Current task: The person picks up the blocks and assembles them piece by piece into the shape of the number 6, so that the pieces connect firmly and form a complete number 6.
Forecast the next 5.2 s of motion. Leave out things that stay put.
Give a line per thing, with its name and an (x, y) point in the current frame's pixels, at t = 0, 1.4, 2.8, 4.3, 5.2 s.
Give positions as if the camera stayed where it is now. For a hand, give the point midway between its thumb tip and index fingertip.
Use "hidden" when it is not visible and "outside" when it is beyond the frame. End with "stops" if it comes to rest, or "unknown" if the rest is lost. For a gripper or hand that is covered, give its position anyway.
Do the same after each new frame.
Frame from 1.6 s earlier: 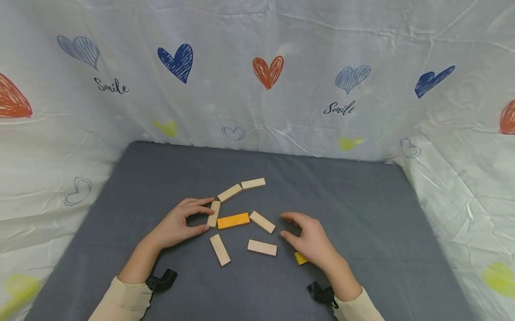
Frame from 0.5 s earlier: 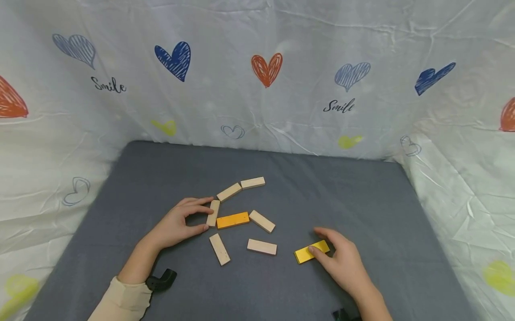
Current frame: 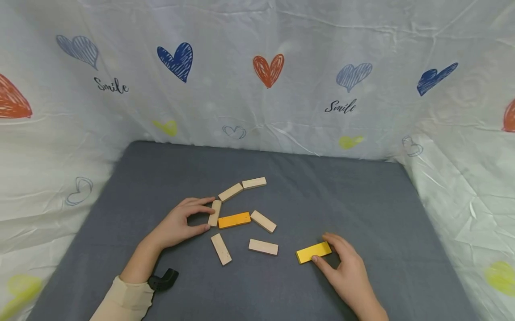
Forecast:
yellow wooden block: (314, 252) (309, 254) (291, 236) (276, 251) (272, 251)
right hand: (316, 248) (306, 254) (287, 236) (273, 250) (270, 252)

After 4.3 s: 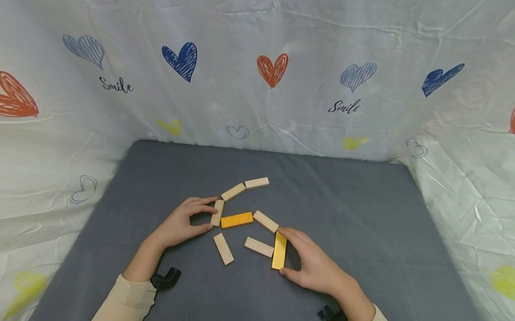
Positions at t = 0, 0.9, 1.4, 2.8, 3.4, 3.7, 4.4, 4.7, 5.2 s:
yellow wooden block: (279, 251) (275, 250) (274, 250) (270, 253) (270, 244) stops
plain wooden block: (259, 247) (259, 247) (259, 247) (259, 247) (253, 244) (253, 244) (247, 248) (246, 254) (246, 261)
right hand: (276, 251) (273, 252) (271, 253) (260, 243) (248, 245) (248, 244) (242, 245) (240, 251) (239, 256)

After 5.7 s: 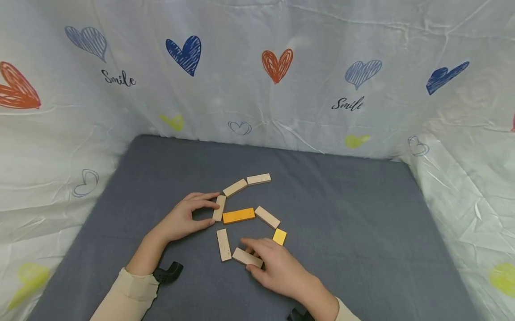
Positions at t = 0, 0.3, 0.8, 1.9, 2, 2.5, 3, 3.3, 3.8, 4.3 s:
plain wooden block: (247, 259) (247, 258) (247, 259) (238, 254) stops
right hand: (241, 255) (241, 255) (239, 256) (222, 245) (220, 245) (217, 245) (217, 245) (215, 245) (216, 239) (217, 237)

